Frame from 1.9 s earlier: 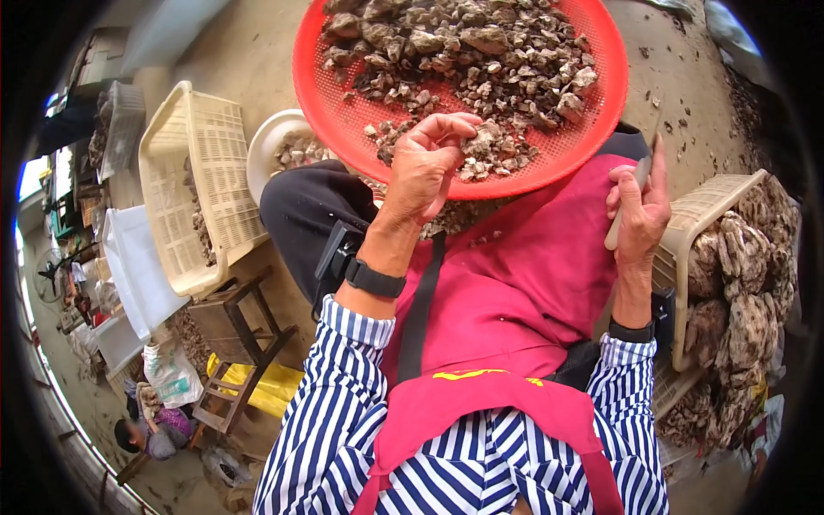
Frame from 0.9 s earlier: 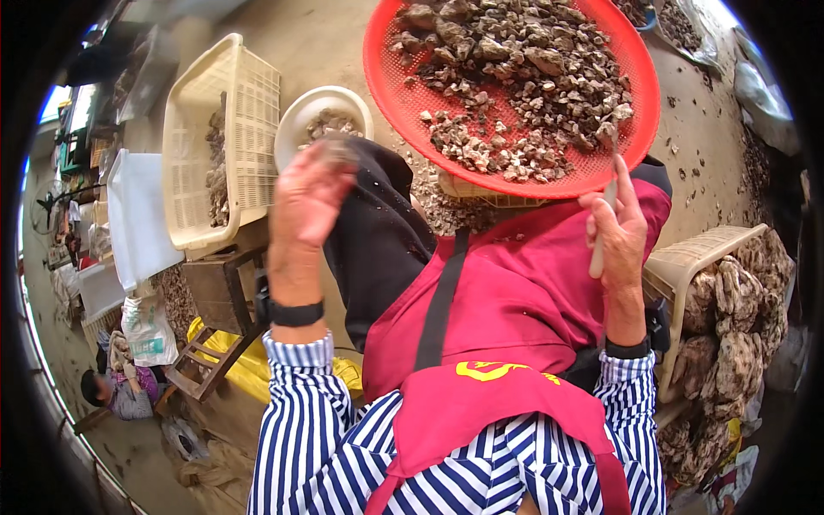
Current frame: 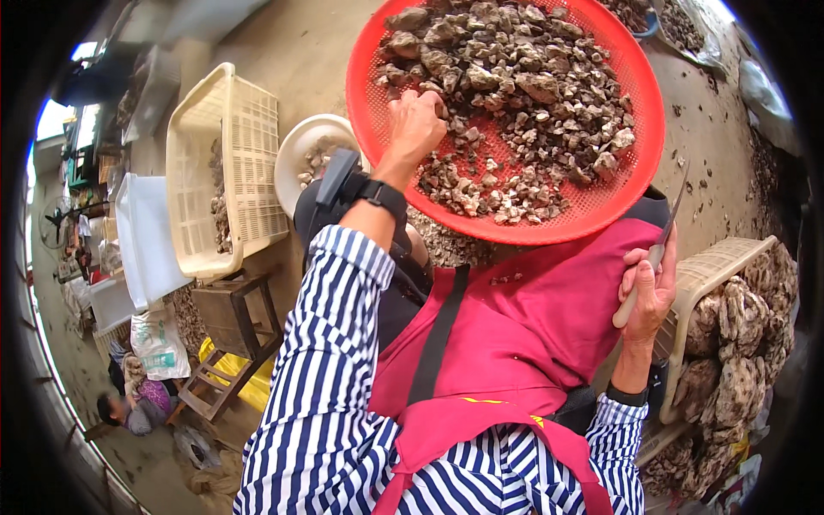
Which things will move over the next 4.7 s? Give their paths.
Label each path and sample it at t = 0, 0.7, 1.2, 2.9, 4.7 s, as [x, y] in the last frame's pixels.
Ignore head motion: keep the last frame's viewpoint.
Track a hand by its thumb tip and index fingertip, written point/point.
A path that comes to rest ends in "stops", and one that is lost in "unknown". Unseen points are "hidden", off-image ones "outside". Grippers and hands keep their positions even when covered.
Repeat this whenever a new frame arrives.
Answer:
small dark-skinned white root piece: hidden [429, 140] [437, 140] [486, 134] hidden
left hand: [431, 117]/[430, 100] [426, 132]/[436, 125] [432, 134]/[439, 133] [472, 138]/[478, 117] [610, 120]/[600, 55]

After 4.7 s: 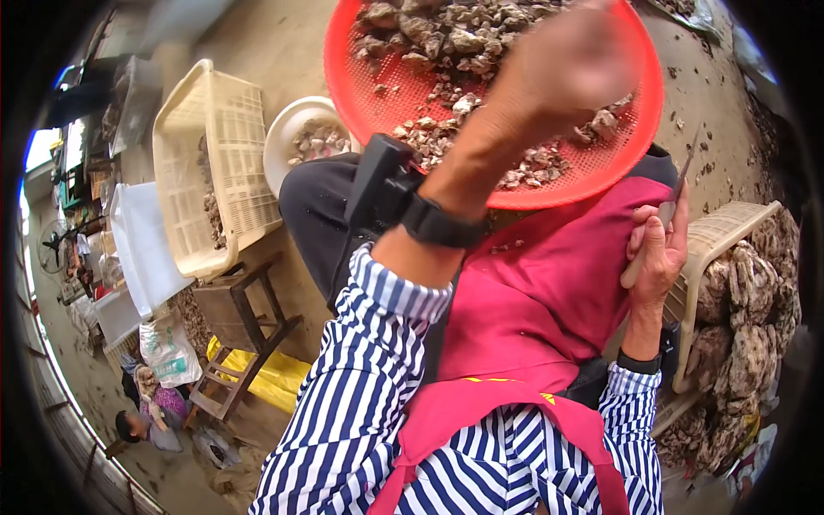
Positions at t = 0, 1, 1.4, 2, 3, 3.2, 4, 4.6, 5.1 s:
small knife with pale handle: [668, 209] [646, 209] [516, 241] [494, 274] [478, 294] [486, 291] [479, 297] stops
small dark-skinned white root piece: hidden [482, 137] [471, 198] [460, 243] [449, 267] [448, 266] [439, 266] [456, 279] [432, 263]
left hand: [605, 72]/[588, 8] [473, 141]/[471, 127] [479, 207]/[468, 174] [466, 248]/[455, 227] [457, 280]/[445, 255] [455, 278]/[445, 251] [443, 280]/[428, 249] [461, 288]/[449, 262] [436, 274]/[423, 246]
right hand: [656, 214]/[680, 184] [639, 217]/[660, 173] [531, 285]/[527, 221] [512, 316]/[500, 255] [492, 336]/[482, 271] [500, 333]/[492, 267] [497, 340]/[486, 278] [492, 326]/[484, 262] [495, 333]/[486, 270]

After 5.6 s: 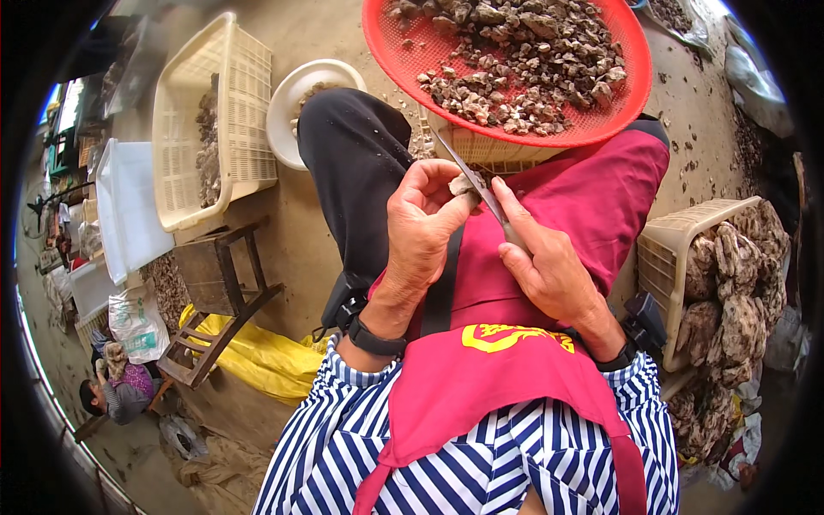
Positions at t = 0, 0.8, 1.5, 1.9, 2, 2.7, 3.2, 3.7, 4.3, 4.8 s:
small dark-skinned white root piece: [465, 185] [469, 183] [476, 191] [477, 191] [479, 194] [480, 194] [482, 181] [475, 183] [475, 188] [476, 192]
left hand: [471, 193]/[460, 170] [468, 191]/[460, 166] [476, 203]/[475, 175] [476, 199]/[477, 172] [476, 200]/[478, 174] [478, 204]/[476, 180] [475, 190]/[478, 165] [471, 189]/[472, 166] [474, 193]/[470, 163] [463, 191]/[470, 172]

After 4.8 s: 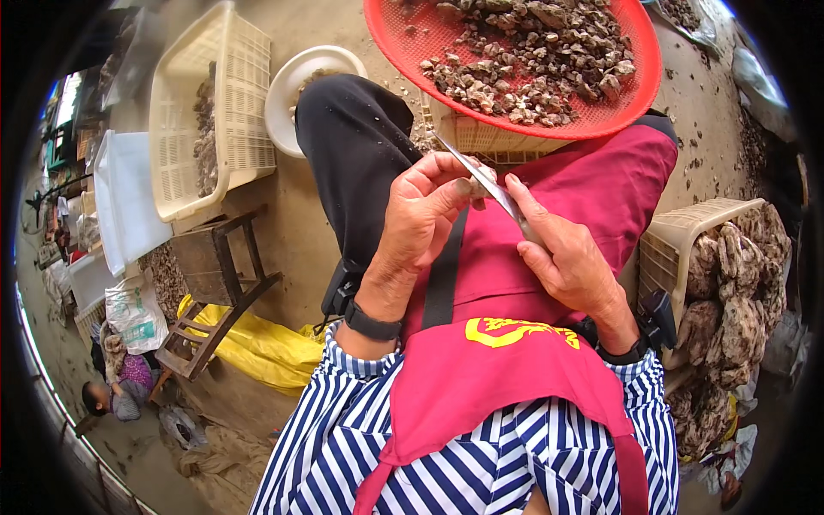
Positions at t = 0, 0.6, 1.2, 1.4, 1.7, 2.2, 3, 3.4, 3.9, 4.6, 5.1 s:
small knife with pale handle: [512, 209] [515, 207] [510, 194] [508, 209] [512, 190] [520, 190] [507, 200] [497, 206] [500, 195] [505, 207] [519, 197]
small dark-skinned white root piece: [480, 183] [485, 177] [489, 184] [477, 169] [492, 188] [492, 191] [482, 175] hidden hidden hidden [496, 175]
left hand: [466, 182]/[473, 162] [469, 181]/[471, 163] [468, 182]/[476, 158] [466, 173]/[472, 152] [481, 186]/[484, 161] [488, 191]/[488, 169] [477, 181]/[478, 158] [475, 189]/[477, 174] [482, 182]/[482, 164] [486, 203]/[488, 183] [485, 175]/[491, 156]
right hand: [522, 247]/[517, 176] [522, 244]/[519, 172] [521, 237]/[518, 167] [521, 247]/[518, 176] [523, 235]/[521, 167] [534, 235]/[527, 170] [528, 244]/[516, 185] [521, 245]/[511, 188] [521, 236]/[510, 179] [513, 239]/[510, 178] [532, 235]/[527, 171]

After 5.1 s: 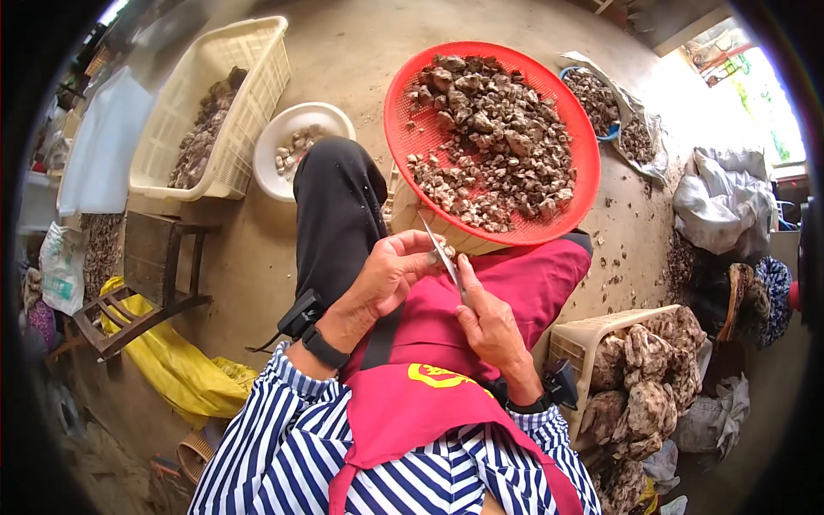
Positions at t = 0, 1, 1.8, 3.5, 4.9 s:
small knife with pale handle: [455, 277] [467, 271] [463, 286] [472, 294] [479, 283]
right hand: [458, 309]/[466, 258] [467, 302]/[467, 253] [470, 317]/[470, 264] [479, 326]/[478, 274] [483, 319]/[486, 268]

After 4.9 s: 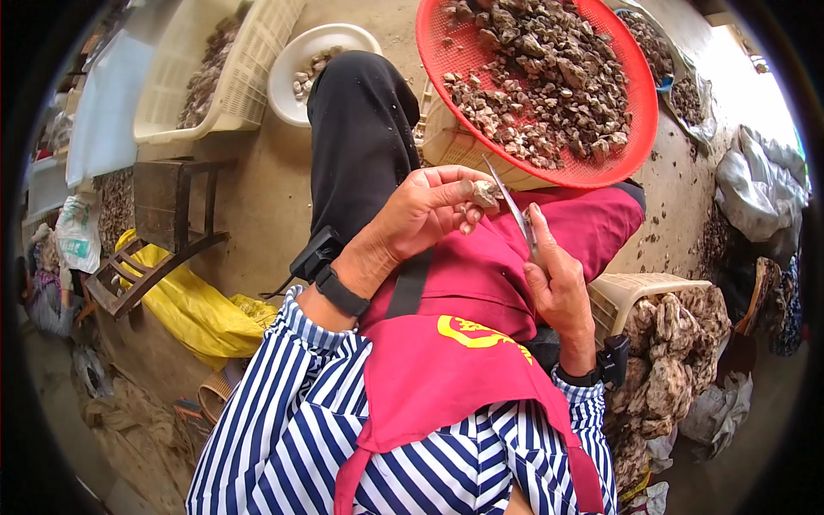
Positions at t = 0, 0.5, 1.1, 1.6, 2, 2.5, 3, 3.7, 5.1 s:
small dark-skinned white root piece: [485, 193] [482, 191] [476, 181] [472, 179] [471, 182] [471, 182] [469, 180] [482, 198] [469, 178]
left hand: [469, 181]/[491, 182] [469, 181]/[486, 178] [475, 187]/[480, 165] [476, 183]/[474, 164] [470, 180]/[472, 170] [474, 188]/[473, 168] [471, 189]/[467, 164] [482, 205]/[488, 181] [466, 171]/[466, 163]

